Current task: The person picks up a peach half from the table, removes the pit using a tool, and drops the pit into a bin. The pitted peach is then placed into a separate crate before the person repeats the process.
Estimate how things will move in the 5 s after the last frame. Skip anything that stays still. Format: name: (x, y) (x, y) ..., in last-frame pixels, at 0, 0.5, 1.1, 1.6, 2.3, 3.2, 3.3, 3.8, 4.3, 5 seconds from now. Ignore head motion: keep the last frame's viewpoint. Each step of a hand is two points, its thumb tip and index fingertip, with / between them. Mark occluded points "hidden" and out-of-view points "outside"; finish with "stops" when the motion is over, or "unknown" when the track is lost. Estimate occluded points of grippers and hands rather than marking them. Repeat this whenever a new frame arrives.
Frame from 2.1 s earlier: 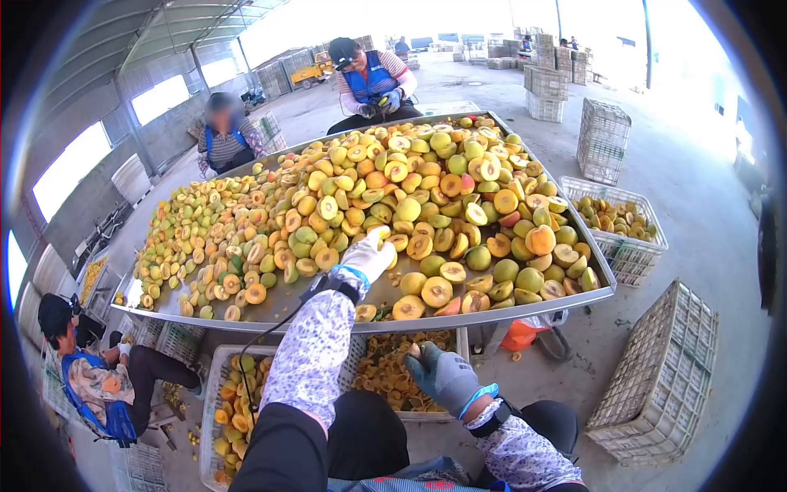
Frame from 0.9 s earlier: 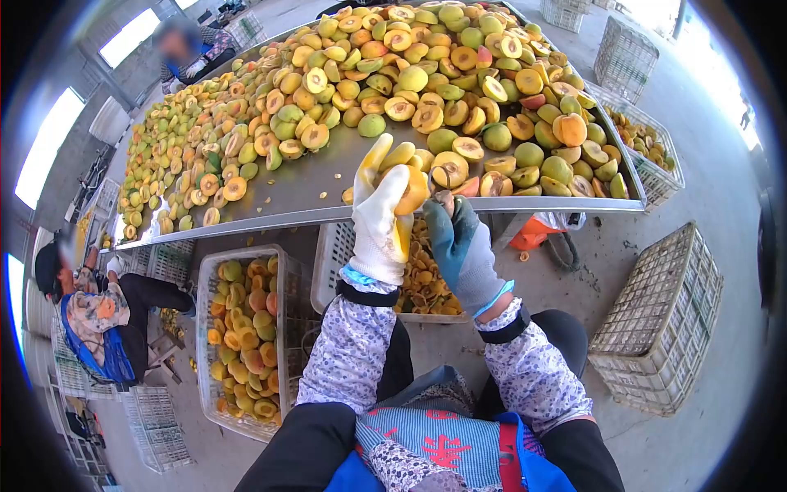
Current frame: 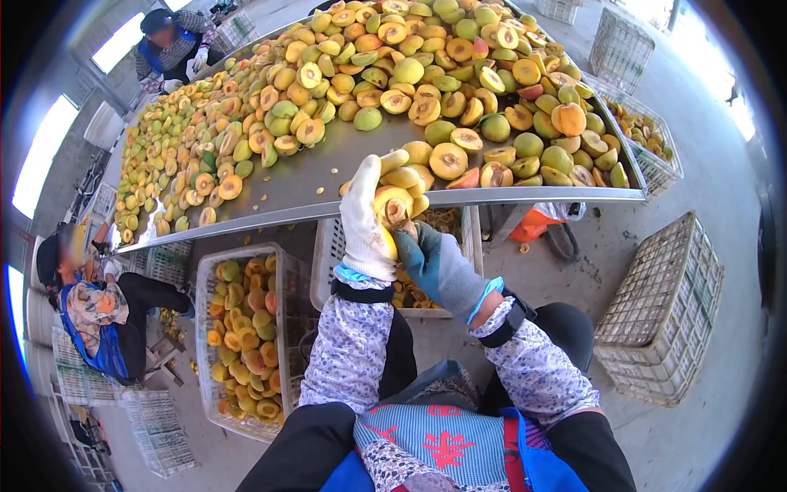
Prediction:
metal pitting tool: (405, 224) (399, 245) (400, 241) (420, 231) (450, 204) (420, 225) (419, 227) (396, 242) (409, 256) (438, 213)
yellow peach half: (392, 205) (415, 224) (401, 217) hidden hidden hidden hidden hidden hidden hidden
yellow peach half: (421, 176) (421, 176) (421, 176) (421, 176) (402, 151) (416, 203) (416, 204) (383, 193) (253, 226) hidden
left hand: (363, 162)/(398, 158) (424, 187)/(438, 205) (379, 162)/(419, 164) (232, 252)/(228, 252) (422, 152)/(408, 135) (396, 158)/(429, 176) (396, 158)/(430, 181) (357, 152)/(382, 158) (270, 215)/(260, 204) (422, 167)/(417, 146)
right hand: (394, 237)/(396, 239) (401, 244)/(414, 288) (407, 253)/(414, 297) (421, 245)/(435, 245) (443, 222)/(447, 220) (408, 237)/(407, 235) (408, 234)/(402, 240) (408, 245)/(415, 283) (408, 267)/(420, 265) (433, 225)/(440, 223)

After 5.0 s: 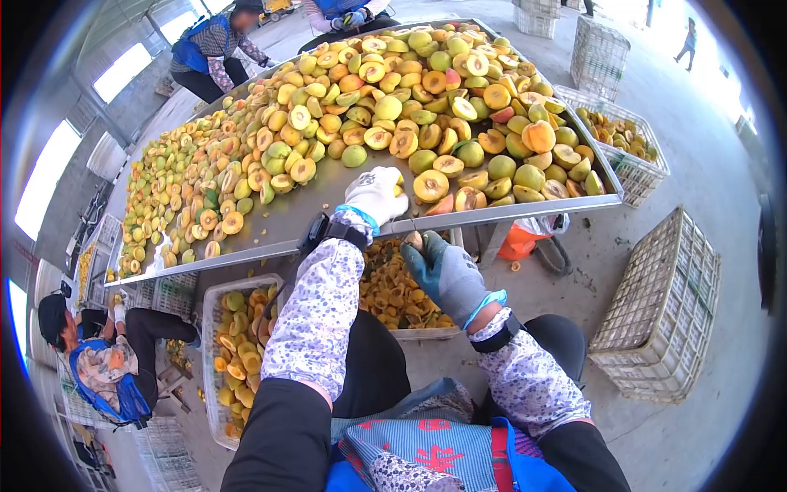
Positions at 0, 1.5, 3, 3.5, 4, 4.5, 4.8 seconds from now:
metal pitting tool: (413, 237) (391, 253) (401, 266) (427, 262) (414, 233) (405, 249) (402, 256)
yellow peach half: (397, 188) (399, 235) hidden hidden hidden hidden hidden
yellow peach half: (430, 186) (430, 186) (430, 186) (430, 185) (396, 221) (396, 232) (392, 239)
left hand: (403, 198)/(398, 178) (385, 199)/(411, 194) (231, 284)/(228, 279) (437, 185)/(424, 172) (369, 199)/(390, 183) (362, 203)/(390, 202) (356, 208)/(386, 208)
right hand: (409, 248)/(417, 247) (392, 260)/(397, 298) (398, 273)/(413, 276) (423, 272)/(435, 272) (406, 243)/(413, 245) (393, 259)/(398, 263) (394, 269)/(397, 267)

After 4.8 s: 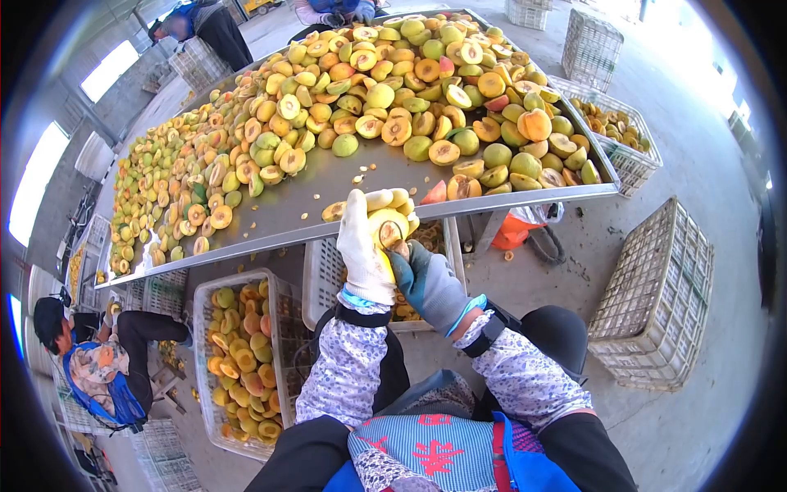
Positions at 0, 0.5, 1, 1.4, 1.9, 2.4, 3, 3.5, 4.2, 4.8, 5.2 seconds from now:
metal pitting tool: (398, 246) (396, 253) (399, 251) (397, 259) (373, 266) (398, 258) (385, 263) (428, 203) (409, 218) (397, 241) (394, 242)
yellow peach half: (387, 229) (389, 236) (390, 234) (393, 240) (360, 221) hidden hidden hidden hidden hidden hidden
yellow peach half: (293, 160) (293, 160) (293, 160) (293, 160) (293, 160) (293, 160) (336, 182) (392, 211) (395, 205) (385, 225) (385, 225)
left hand: (350, 196)/(381, 197) (362, 195)/(391, 205) (352, 203)/(385, 205) (367, 194)/(399, 215) (329, 179)/(352, 194) (223, 299)/(223, 302) (315, 155)/(310, 159) (402, 232)/(411, 162) (359, 177)/(393, 165) (348, 183)/(387, 178) (354, 179)/(397, 180)
right hand: (391, 260)/(393, 258) (387, 267)/(388, 265) (390, 262)/(391, 264) (387, 267)/(381, 277) (376, 275)/(391, 311) (396, 267)/(408, 268) (384, 275)/(397, 276) (426, 197)/(410, 228) (400, 231)/(410, 232) (390, 253)/(394, 250) (393, 245)/(383, 267)

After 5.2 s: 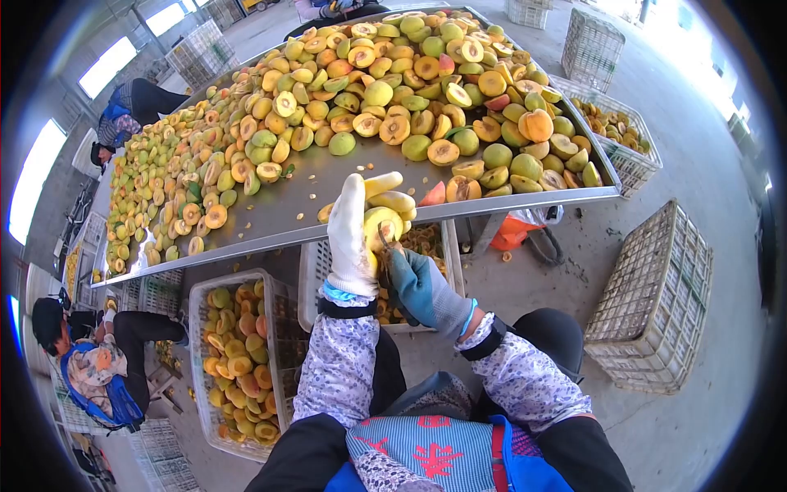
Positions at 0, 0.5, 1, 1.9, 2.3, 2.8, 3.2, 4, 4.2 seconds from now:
metal pitting tool: (391, 245) (384, 270) (399, 278) (383, 264) (385, 262) (382, 261) (390, 264) (387, 279) (395, 270)
yellow peach half: (382, 228) (374, 239) (400, 242) (378, 237) (383, 234) (378, 237) (385, 233) (382, 247) (388, 236)
left hand: (351, 181)/(394, 182) (369, 189)/(404, 210) (397, 201)/(417, 224) (345, 191)/(388, 191) (351, 184)/(395, 181) (345, 189)/(392, 185) (346, 185)/(389, 177) (363, 198)/(403, 225) (356, 195)/(393, 205)
right hand: (391, 249)/(380, 270) (384, 263)/(379, 303) (396, 263)/(397, 301) (384, 261)/(380, 287) (387, 257)/(381, 289) (384, 260)/(387, 294) (388, 257)/(384, 296) (382, 271)/(387, 295) (395, 264)/(392, 294)

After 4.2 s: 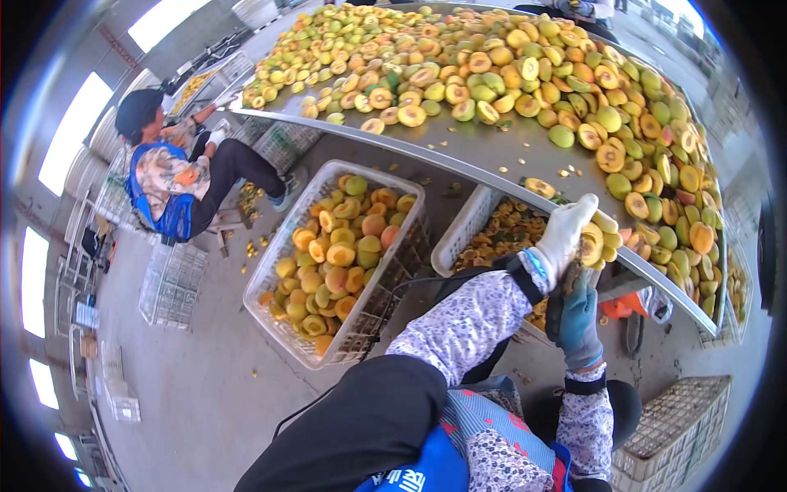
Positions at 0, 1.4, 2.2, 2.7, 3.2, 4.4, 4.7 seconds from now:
left hand: (591, 194)/(608, 224) (280, 265)/(267, 254) (333, 178)/(331, 176) (335, 203)/(323, 197) (362, 236)/(354, 215) (311, 246)/(305, 240) (321, 244)/(312, 236)
right hand: (578, 269)/(556, 290) (524, 295)/(531, 293) (515, 299)/(527, 299) (519, 290)/(527, 293) (525, 275)/(528, 278) (533, 279)/(536, 283) (532, 285)/(540, 286)

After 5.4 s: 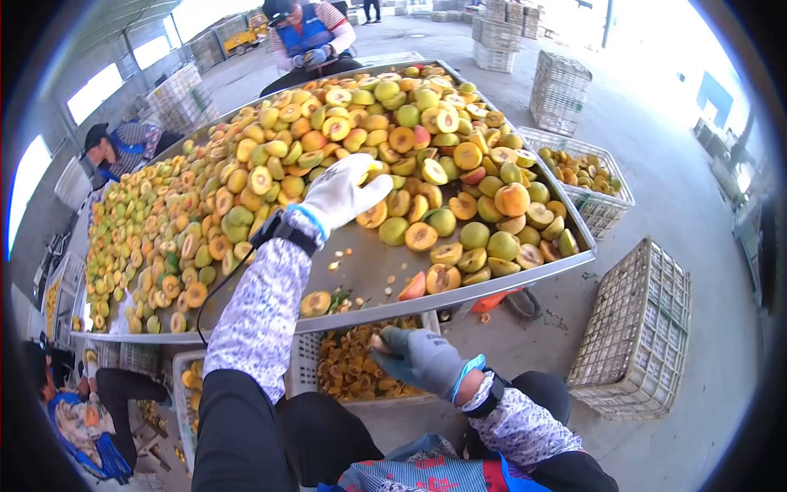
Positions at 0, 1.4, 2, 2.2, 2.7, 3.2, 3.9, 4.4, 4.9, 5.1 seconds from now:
metal pitting tool: (379, 343) (372, 359) (394, 299) (386, 304) (368, 333) (370, 339) (379, 345) (376, 359) (379, 376) (393, 352)
yellow peach half: hidden (411, 195) (368, 309) (359, 322) (346, 324) (351, 326) (368, 326) (362, 347) (297, 343) (229, 377)
left hand: (383, 182)/(374, 166) (422, 206)/(413, 182) (347, 300)/(366, 274) (342, 309)/(367, 290) (300, 300)/(349, 282) (308, 303)/(346, 285) (330, 308)/(369, 288) (328, 304)/(380, 313) (255, 307)/(280, 305) (184, 361)/(205, 340)
right hand: (377, 352)/(384, 346) (388, 372)/(382, 357) (377, 315)/(369, 304) (368, 316)/(361, 328) (366, 349)/(369, 334) (367, 354)/(370, 341) (374, 355)/(367, 367) (371, 365)/(374, 376) (376, 386)/(388, 384) (393, 365)/(404, 359)

